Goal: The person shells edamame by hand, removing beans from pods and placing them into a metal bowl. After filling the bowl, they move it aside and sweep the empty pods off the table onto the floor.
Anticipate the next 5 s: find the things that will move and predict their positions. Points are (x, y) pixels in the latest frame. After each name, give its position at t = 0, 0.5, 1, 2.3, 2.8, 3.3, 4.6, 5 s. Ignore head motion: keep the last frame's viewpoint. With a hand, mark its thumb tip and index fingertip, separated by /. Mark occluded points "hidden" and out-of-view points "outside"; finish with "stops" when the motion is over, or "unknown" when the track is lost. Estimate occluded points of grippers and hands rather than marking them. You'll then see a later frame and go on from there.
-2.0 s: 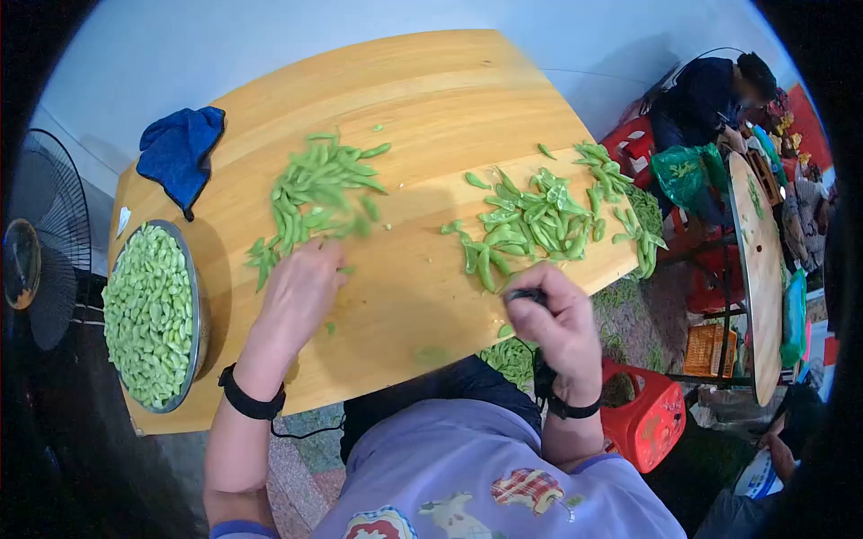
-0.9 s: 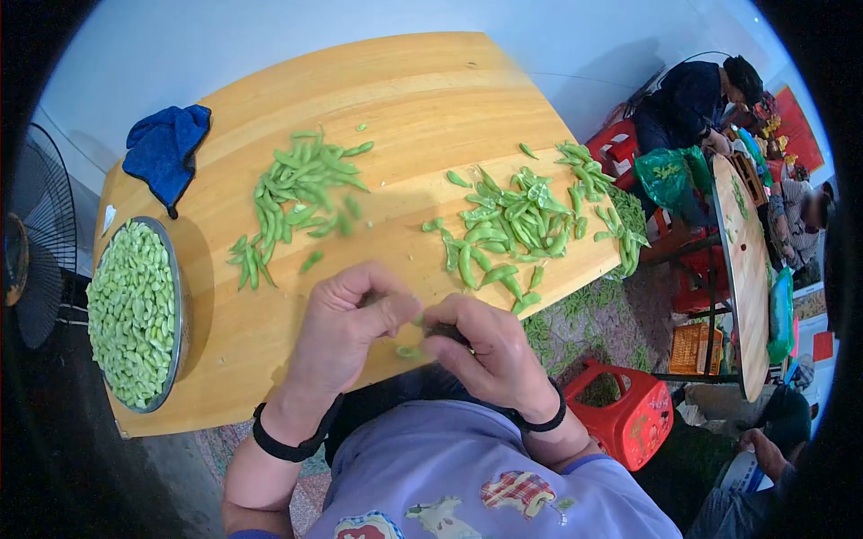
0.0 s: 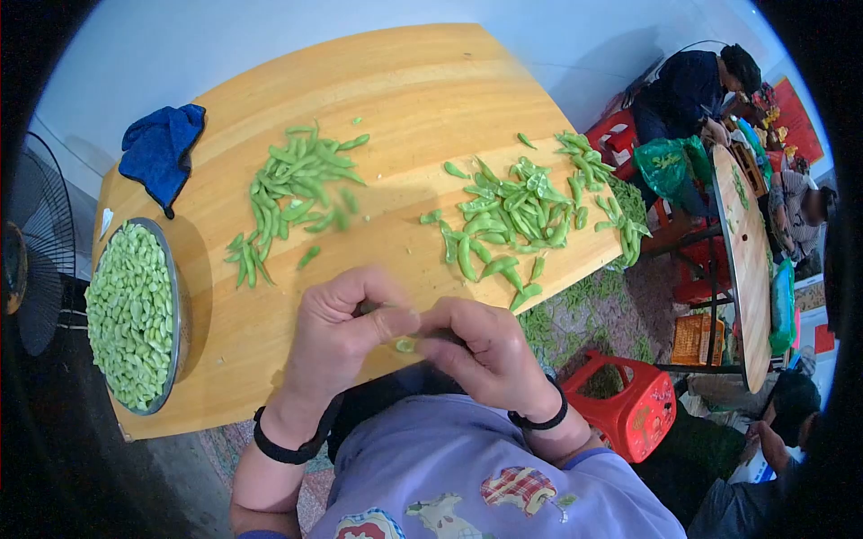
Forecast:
small black shelling tool: (442, 336) (447, 327) (463, 332) (481, 295) (495, 312) (493, 319) (455, 322) (515, 234)
green edamame pod: (413, 331) (412, 331) (420, 322) (444, 286) (449, 315) (452, 321) (426, 309) (483, 225)
left hand: (412, 317)/(401, 321) (400, 332)/(397, 333) (414, 331)/(417, 326) (423, 282)/(413, 283) (428, 294)/(431, 315) (440, 326)/(438, 332) (428, 318)/(430, 300) (366, 280)/(376, 278)
right hand: (424, 351)/(425, 329) (424, 350)/(414, 351) (439, 344)/(441, 331) (459, 311)/(453, 288) (469, 321)/(469, 304) (469, 335)/(474, 315) (451, 330)/(454, 317) (498, 239)/(509, 217)

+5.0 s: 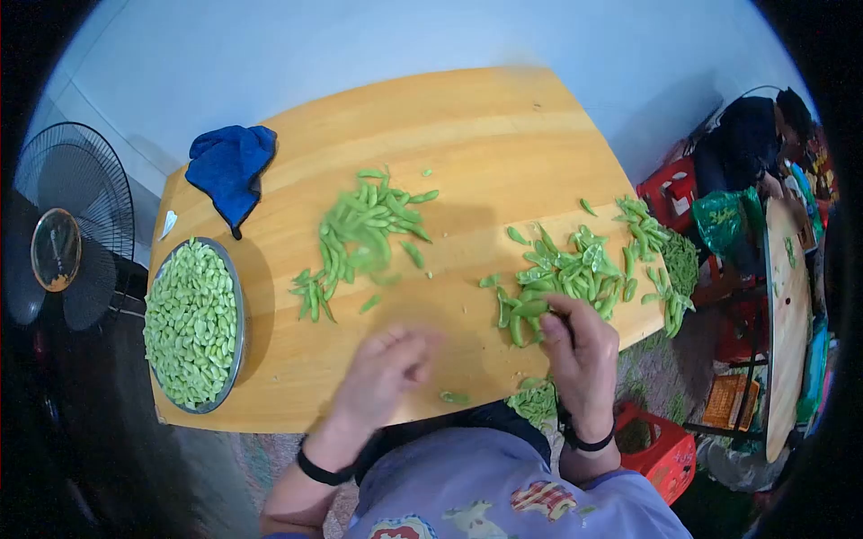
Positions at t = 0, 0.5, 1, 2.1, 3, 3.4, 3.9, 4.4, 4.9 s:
small black shelling tool: (561, 321) (530, 350) (487, 344) (511, 367) (519, 358) (526, 375) (518, 358) (516, 346) (523, 352)
green edamame pod: hidden hidden (418, 333) (477, 379) (484, 351) (495, 368) (482, 328) (483, 321) (491, 342)
left hand: (422, 344)/(431, 343) (387, 241)/(367, 249) (410, 318)/(404, 316) (474, 372)/(470, 366) (486, 357)/(485, 359) (489, 372)/(497, 347) (474, 325)/(481, 327) (483, 340)/(484, 344) (460, 345)/(467, 341)
right hand: (545, 323)/(558, 304) (521, 354)/(520, 348) (469, 359)/(465, 346) (494, 388)/(492, 389) (501, 370)/(502, 370) (506, 391)/(508, 379) (495, 365)/(496, 354) (495, 349)/(503, 341) (502, 360)/(506, 349)

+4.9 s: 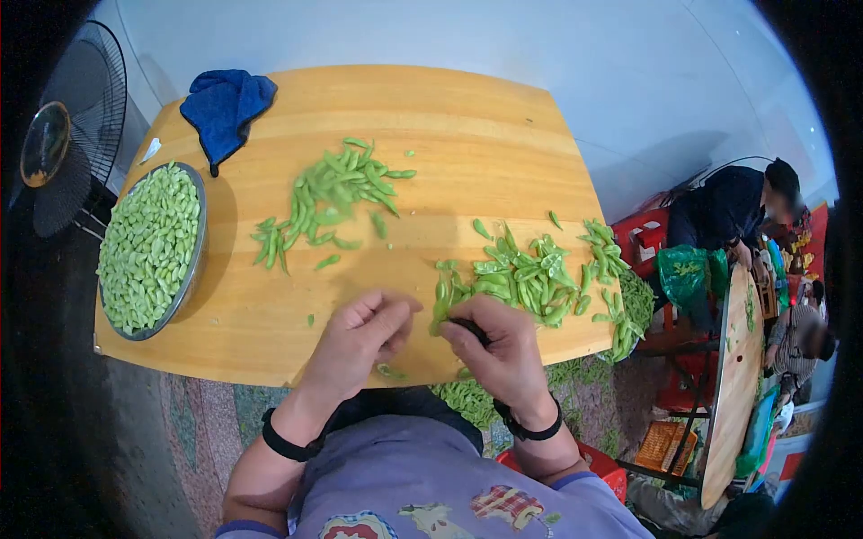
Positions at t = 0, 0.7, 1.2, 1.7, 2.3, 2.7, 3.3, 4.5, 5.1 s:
small black shelling tool: (469, 327) (469, 326) (468, 330) (460, 331) (529, 304) (521, 307) (498, 311) (506, 327) (477, 325)
green edamame pod: hidden (425, 322) (437, 348) (436, 368) hidden hidden hidden hidden hidden
green edamame pod: hidden hidden hidden hidden hidden hidden (472, 295) (475, 310) (456, 303)
left hand: (407, 309)/(415, 308) (410, 323)/(404, 302) (419, 350)/(426, 334) (423, 363)/(444, 344) (389, 195)/(390, 190) (405, 200)/(406, 201) (472, 282)/(477, 286) (475, 299)/(472, 309) (456, 298)/(465, 291)
right hand: (447, 331)/(453, 322) (449, 328)/(447, 315) (446, 346)/(443, 339) (446, 340)/(441, 345) (510, 303)/(514, 290) (500, 315)/(498, 304) (478, 322)/(477, 307) (479, 330)/(481, 327) (467, 321)/(473, 309)

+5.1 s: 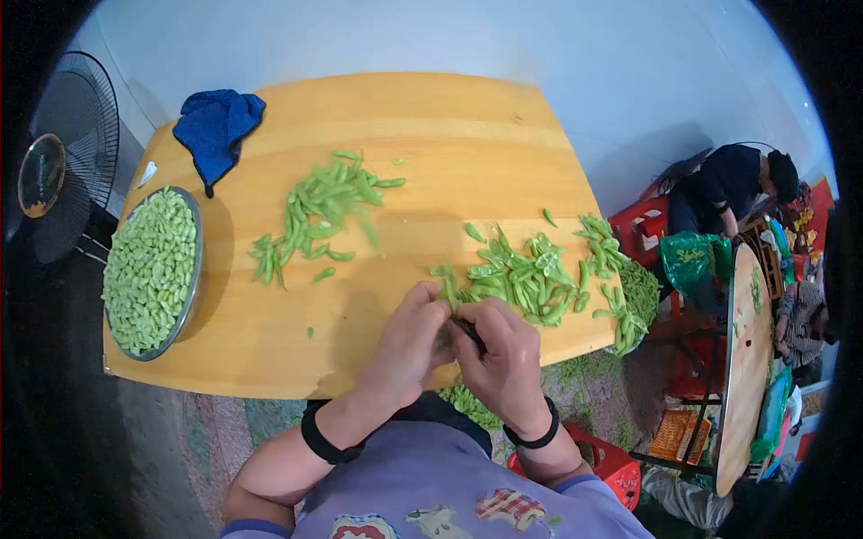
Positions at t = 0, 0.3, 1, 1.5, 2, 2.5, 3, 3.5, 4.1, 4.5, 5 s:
small black shelling tool: (468, 331) (486, 315) (537, 308) (475, 331) (475, 338) (462, 348) (467, 353) (486, 365) (486, 331) (461, 331) (442, 320)
green edamame pod: hidden hidden hidden (395, 299) (407, 329) (435, 343) (440, 347) (455, 383) (452, 331) (436, 300) (412, 282)
left hand: (446, 307)/(454, 299) (446, 304)/(459, 298) (394, 216)/(398, 209) (377, 282)/(362, 276) (412, 296)/(411, 297) (446, 316)/(429, 320) (458, 322)/(446, 326) (461, 345)/(449, 346) (445, 318)/(444, 321) (429, 309)/(436, 300) (401, 298)/(409, 295)
right hand: (458, 329)/(463, 317) (472, 314)/(476, 302) (519, 306)/(532, 269) (459, 331)/(466, 309) (455, 341)/(456, 323) (446, 361)/(444, 345) (451, 363)/(452, 348) (472, 385)/(459, 377) (463, 339)/(461, 337) (442, 323)/(451, 315) (417, 313)/(430, 311)

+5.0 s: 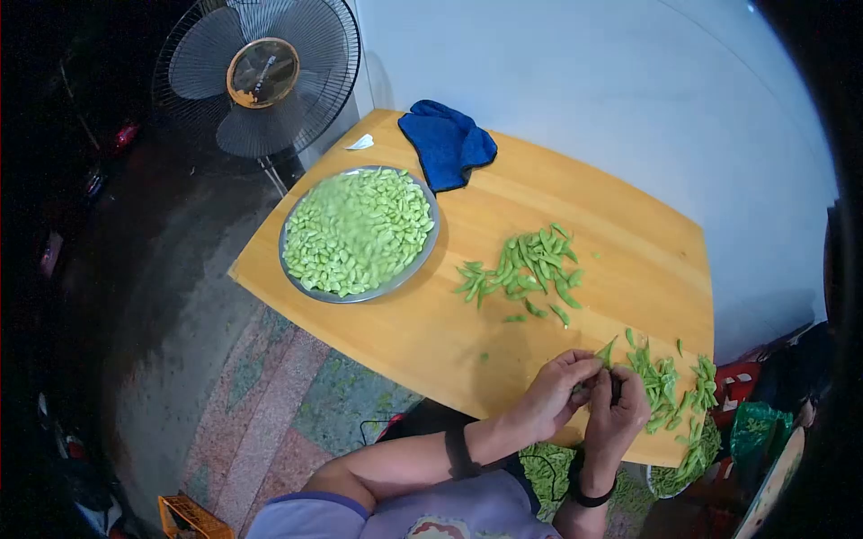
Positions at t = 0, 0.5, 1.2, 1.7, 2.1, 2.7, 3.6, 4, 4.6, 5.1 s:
small black shelling tool: (615, 387) (609, 385) (652, 369) (667, 383) (676, 394) (689, 408) (667, 412) (660, 411) (648, 430) (642, 434)
green edamame pod: (605, 353) (594, 360) (645, 344) (650, 339) (656, 340) (688, 387) hidden hidden hidden hidden
green edamame pod: hidden hidden hidden hidden hidden hidden hidden (607, 375) (633, 416) (624, 424)
left hand: (591, 362)/(595, 362) (582, 357)/(587, 359) (288, 217)/(288, 211) (320, 222)/(317, 174) (294, 222)/(282, 192) (431, 333)/(432, 327) (535, 310)/(543, 303) (598, 379)/(605, 374) (620, 417)/(621, 412) (611, 426)/(613, 419)
right hand: (602, 376)/(609, 378) (601, 372)/(606, 372) (648, 357)/(642, 359) (649, 351)/(645, 350) (657, 352)/(652, 353) (683, 397)/(684, 399) (656, 415)/(671, 403) (651, 408)/(653, 401) (632, 433)/(638, 419) (628, 434)/(632, 425)

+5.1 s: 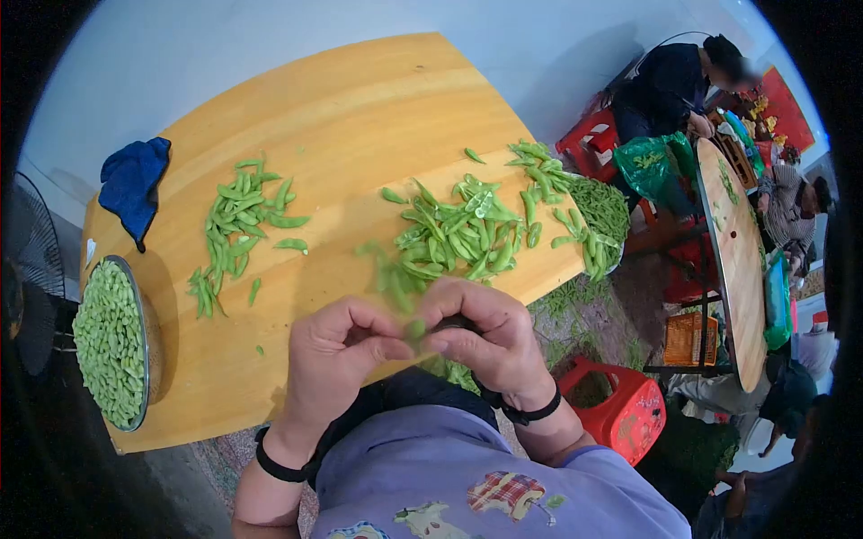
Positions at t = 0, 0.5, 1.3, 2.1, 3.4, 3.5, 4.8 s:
small black shelling tool: (453, 323) (467, 312) (431, 247) (446, 304) (403, 336) (406, 338) (395, 323)
green edamame pod: (415, 329) (412, 319) (396, 260) hidden hidden hidden hidden
left hand: (402, 341)/(394, 334) (402, 335)/(395, 313) (308, 278)/(307, 258) (237, 269)/(238, 269) (353, 341)/(343, 348) (354, 348)/(355, 362) (348, 327)/(348, 318)
right hand: (429, 341)/(427, 325) (426, 329)/(421, 321) (404, 255)/(399, 249) (421, 314)/(420, 302) (382, 350)/(383, 335) (385, 355)/(382, 342) (376, 340)/(377, 321)

